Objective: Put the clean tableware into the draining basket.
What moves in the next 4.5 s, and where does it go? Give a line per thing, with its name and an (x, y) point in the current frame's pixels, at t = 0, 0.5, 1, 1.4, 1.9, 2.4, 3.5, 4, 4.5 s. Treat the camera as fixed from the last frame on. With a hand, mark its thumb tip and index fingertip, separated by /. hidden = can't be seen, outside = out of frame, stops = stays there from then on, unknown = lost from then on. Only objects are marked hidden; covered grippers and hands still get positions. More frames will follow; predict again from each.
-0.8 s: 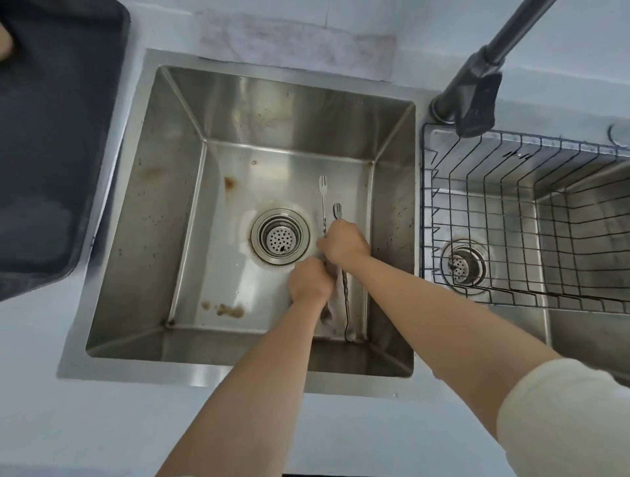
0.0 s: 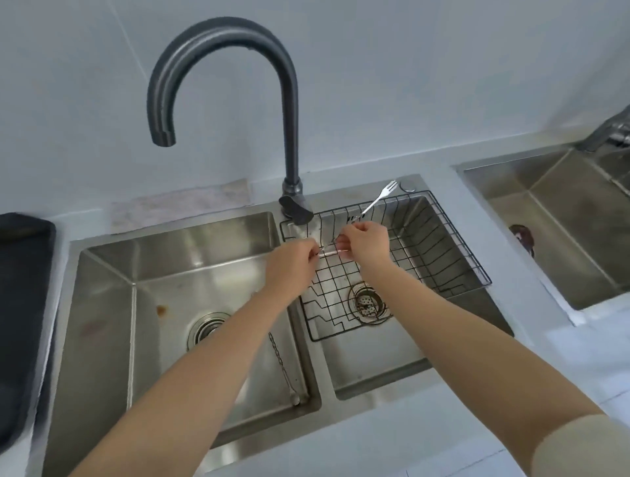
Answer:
long twisted metal bar spoon with fork end: (330, 246) (366, 240) (367, 257) stops
long twisted metal bar spoon with fork end: (273, 341) (273, 341) (273, 341) (273, 341) (273, 341) (273, 341) (255, 317) (285, 275) (324, 293)
left hand: (316, 252)/(318, 252) (346, 245)/(349, 248) (347, 257)/(351, 255) (347, 280)/(344, 264) (269, 308)/(263, 311) (275, 348)/(272, 354) (255, 327)/(256, 331) (283, 278)/(285, 284) (323, 297)/(325, 307)
right hand: (345, 230)/(342, 232) (380, 244)/(383, 240) (375, 257)/(373, 258) (375, 248)/(375, 255) (281, 254)/(281, 256) (267, 313)/(263, 315) (257, 302)/(258, 307) (291, 249)/(291, 261) (317, 268)/(328, 278)

